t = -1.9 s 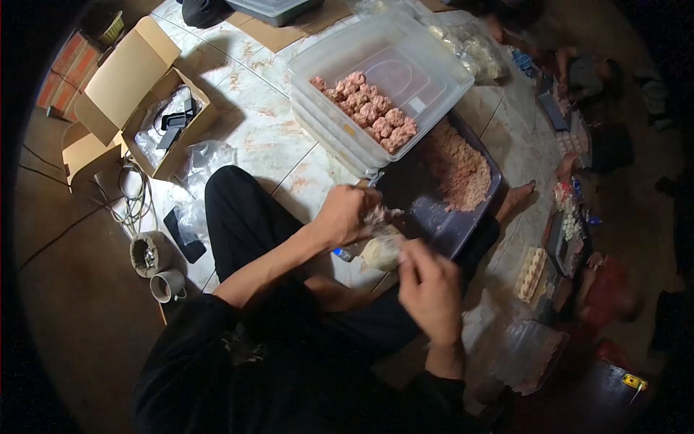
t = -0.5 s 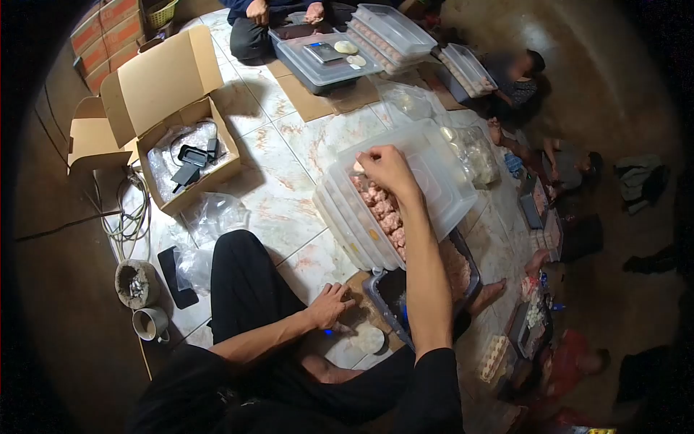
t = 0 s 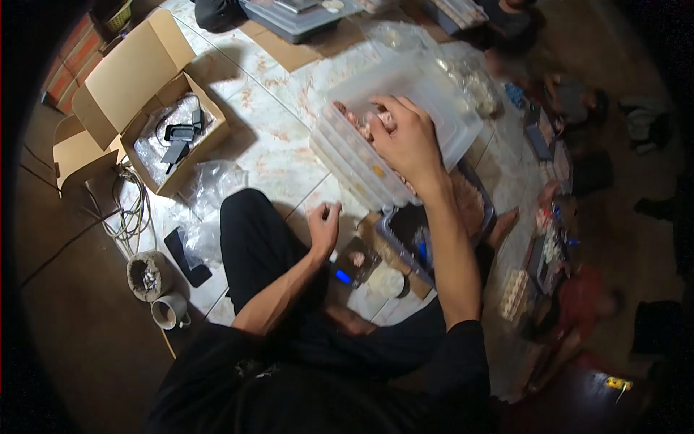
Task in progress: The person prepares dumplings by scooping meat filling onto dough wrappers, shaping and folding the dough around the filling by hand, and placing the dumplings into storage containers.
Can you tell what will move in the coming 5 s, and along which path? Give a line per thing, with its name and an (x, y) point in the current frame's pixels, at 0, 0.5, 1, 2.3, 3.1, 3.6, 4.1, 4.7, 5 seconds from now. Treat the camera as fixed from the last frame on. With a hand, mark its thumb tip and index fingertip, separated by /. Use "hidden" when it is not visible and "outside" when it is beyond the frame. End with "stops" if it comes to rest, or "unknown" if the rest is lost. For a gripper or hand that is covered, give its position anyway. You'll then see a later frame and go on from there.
metal fork with blue handle: (422, 248) (422, 248) (422, 248) (422, 248) (422, 248) (417, 234) (452, 198) (460, 234) (425, 275)
meat dumpling in wrapper: (357, 259) (359, 249) (382, 98) (365, 116) stops
meat dumpling in wrapper: hidden hidden hidden hidden (385, 285) (373, 251) (358, 253) (376, 237) (406, 253)
left hand: (338, 204)/(336, 215) (339, 208)/(335, 218) (340, 208)/(340, 218) (341, 223)/(338, 233) (391, 271)/(387, 283) (378, 243)/(380, 245) (360, 239)/(367, 244) (369, 218)/(385, 223) (388, 225)/(417, 244)
right hand: (377, 114)/(378, 106) (351, 273)/(352, 252) (380, 89)/(400, 105) (374, 281)/(382, 283) (393, 294)/(395, 292) (417, 233)/(422, 231) (453, 209)/(453, 208) (464, 236)/(464, 228) (429, 282)/(429, 279)

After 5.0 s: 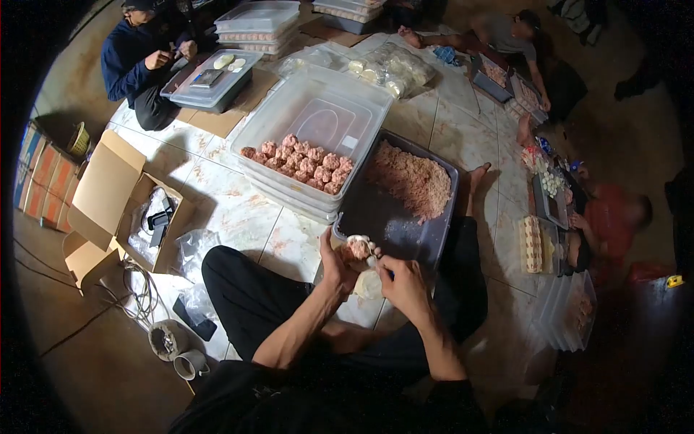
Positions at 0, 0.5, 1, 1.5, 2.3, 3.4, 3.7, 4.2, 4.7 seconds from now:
metal fork with blue handle: (377, 263) (372, 262) (401, 195) (363, 238) (358, 261) (379, 262) (382, 266) (379, 274) (376, 271)
meat dumpling in wrapper: (357, 248) (337, 249) (312, 241) (318, 241) (325, 256) (346, 254) (336, 260) (347, 258) (342, 256)
left hand: (327, 229)/(365, 236) (312, 229)/(349, 230) (287, 227)/(318, 228) (295, 226)/(325, 227) (295, 233)/(332, 237) (365, 259)/(350, 246) (356, 270)/(341, 236) (362, 276)/(355, 253) (370, 266)/(353, 253)
right hand: (381, 268)/(382, 265) (382, 271)/(385, 269) (406, 210)/(403, 199) (368, 243)/(371, 245) (365, 271)/(368, 267) (385, 277)/(385, 272) (390, 282)/(389, 272) (382, 280)/(380, 278) (377, 285)/(374, 281)

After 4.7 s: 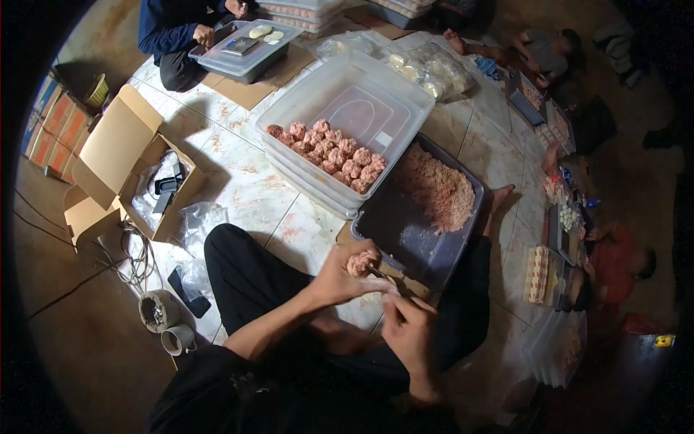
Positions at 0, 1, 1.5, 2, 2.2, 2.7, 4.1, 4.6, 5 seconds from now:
metal fork with blue handle: (395, 284) (451, 186) (412, 271) (407, 276) (420, 270) (402, 279) (390, 287) (431, 297) (421, 298)
meat dumpling in wrapper: (362, 263) (378, 256) (390, 253) (384, 252) (381, 247) (305, 231) (352, 266) stops
meat dumpling in wrapper: hidden hidden hidden hidden hidden hidden (380, 296) (422, 301) (419, 308)
left hand: (389, 279)/(373, 261) (402, 258)/(384, 256) (396, 266)/(392, 257) (392, 266)/(387, 254) (388, 262)/(382, 248) (339, 236)/(327, 234) (373, 263)/(389, 280) (372, 286)/(370, 270) (374, 289)/(384, 283)
right hand: (393, 299)/(391, 295) (456, 192)/(456, 190) (417, 274)/(421, 275) (417, 280)/(419, 278) (433, 278)/(434, 274) (396, 297)/(407, 295) (392, 296)/(395, 297) (429, 306)/(431, 309) (423, 307)/(427, 305)

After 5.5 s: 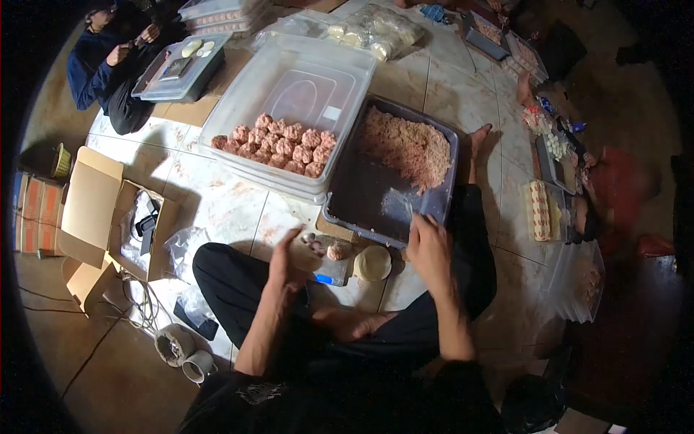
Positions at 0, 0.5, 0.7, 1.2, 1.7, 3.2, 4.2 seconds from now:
metal fork with blue handle: (410, 212) hidden hidden hidden (368, 237) (374, 242) (351, 246)
meat dumpling in wrapper: (304, 256) (295, 270) (331, 262) (339, 260) (343, 222) (345, 222) (321, 235)
left hand: (297, 227)/(306, 227) (283, 250)/(297, 247) (319, 243)/(337, 247) (325, 240)/(343, 240) (360, 226)/(355, 215) (313, 203)/(351, 207) (298, 218)/(331, 218)
right hand: (414, 224)/(414, 218) (389, 141)/(385, 153) (380, 142)/(379, 153) (377, 141)/(376, 144) (371, 247)/(372, 246) (386, 250)/(387, 248) (360, 254)/(363, 252)

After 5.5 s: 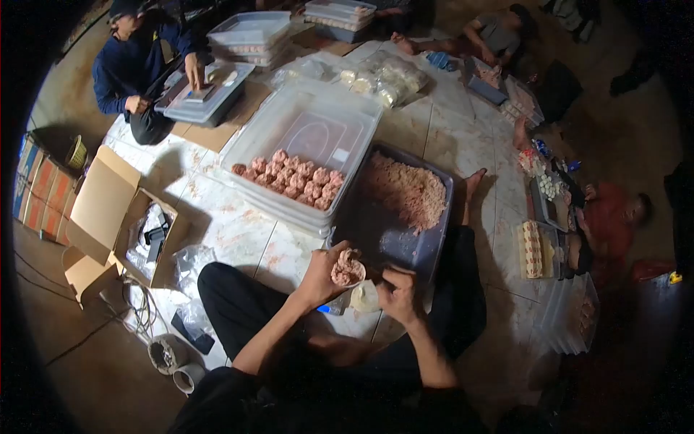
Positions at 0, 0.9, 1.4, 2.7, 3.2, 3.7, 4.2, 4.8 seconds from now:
metal fork with blue handle: (376, 276) (390, 269) (379, 280) (378, 272) (390, 253) (427, 215) (377, 273) (365, 276)
left hand: (358, 278)/(353, 247) (369, 272)/(350, 262) (371, 274)/(348, 265) (358, 272)/(350, 263) (353, 268)/(342, 269) (361, 268)/(349, 267) (358, 272)/(354, 258) (341, 276)/(339, 265)
right hand: (379, 276)/(378, 273) (392, 284)/(390, 280) (370, 292)/(370, 287) (387, 276)/(393, 279) (399, 261)/(403, 265) (427, 213)/(431, 217) (382, 276)/(385, 280) (374, 278)/(381, 283)

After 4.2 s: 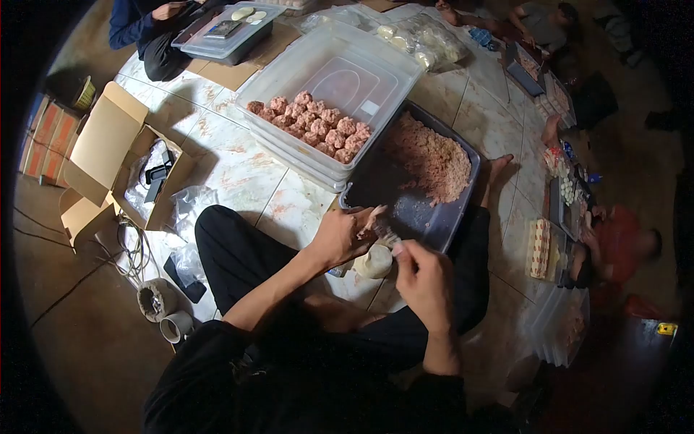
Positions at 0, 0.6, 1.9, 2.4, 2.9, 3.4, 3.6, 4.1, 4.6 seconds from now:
metal fork with blue handle: (394, 242) (379, 243) (406, 206) (404, 216) stops
meat dumpling in wrapper: hidden hidden (324, 249) (306, 153) (296, 75) (288, 89) stops
meat dumpling in wrapper: (365, 229) (354, 225) (303, 220) (293, 230) (325, 228) (329, 239) (331, 243) (327, 233) (273, 81)
left hand: (371, 237)/(369, 221) (352, 238)/(352, 226) (338, 224)/(321, 221) (315, 230)/(301, 234) (344, 255)/(335, 221) (324, 222)/(314, 216) (305, 210)/(303, 216) (295, 212)/(293, 219) (297, 210)/(298, 214)
right hand: (400, 248)/(402, 253) (390, 248)/(396, 254) (414, 210)/(413, 208) (335, 251)/(329, 241) (295, 81)/(300, 73) (270, 85)/(283, 84) (301, 96)/(303, 77) (324, 246)/(322, 242) (266, 88)/(271, 79)

